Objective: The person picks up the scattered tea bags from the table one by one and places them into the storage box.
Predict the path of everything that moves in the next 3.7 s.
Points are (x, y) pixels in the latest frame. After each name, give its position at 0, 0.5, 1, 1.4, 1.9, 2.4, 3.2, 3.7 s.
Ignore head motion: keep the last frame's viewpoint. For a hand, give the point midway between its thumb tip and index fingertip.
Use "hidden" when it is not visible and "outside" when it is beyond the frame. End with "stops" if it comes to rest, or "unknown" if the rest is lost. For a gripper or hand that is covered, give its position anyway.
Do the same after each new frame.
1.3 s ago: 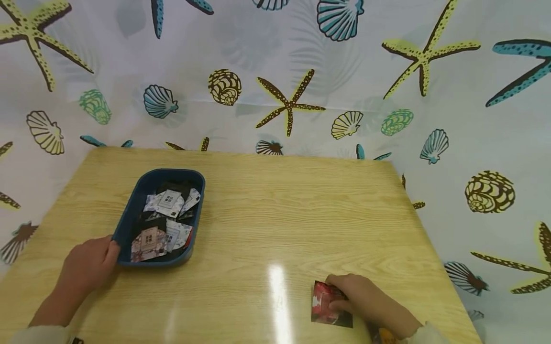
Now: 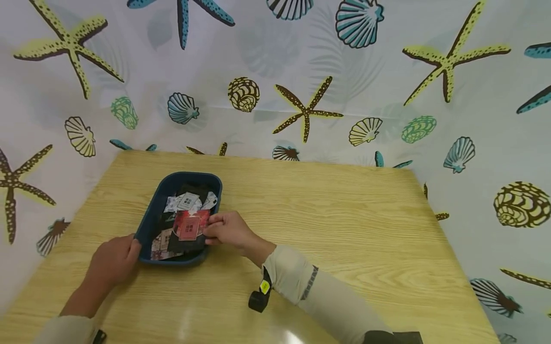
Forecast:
red and black tea bag: (189, 230) (186, 234) (180, 237) stops
black tea bag with orange label: (407, 338) (407, 338) (407, 338) (407, 338) (407, 338) outside (285, 229) hidden
right hand: (210, 225) (208, 223) (275, 227) (349, 268) (395, 315) (402, 334) (304, 234) unknown

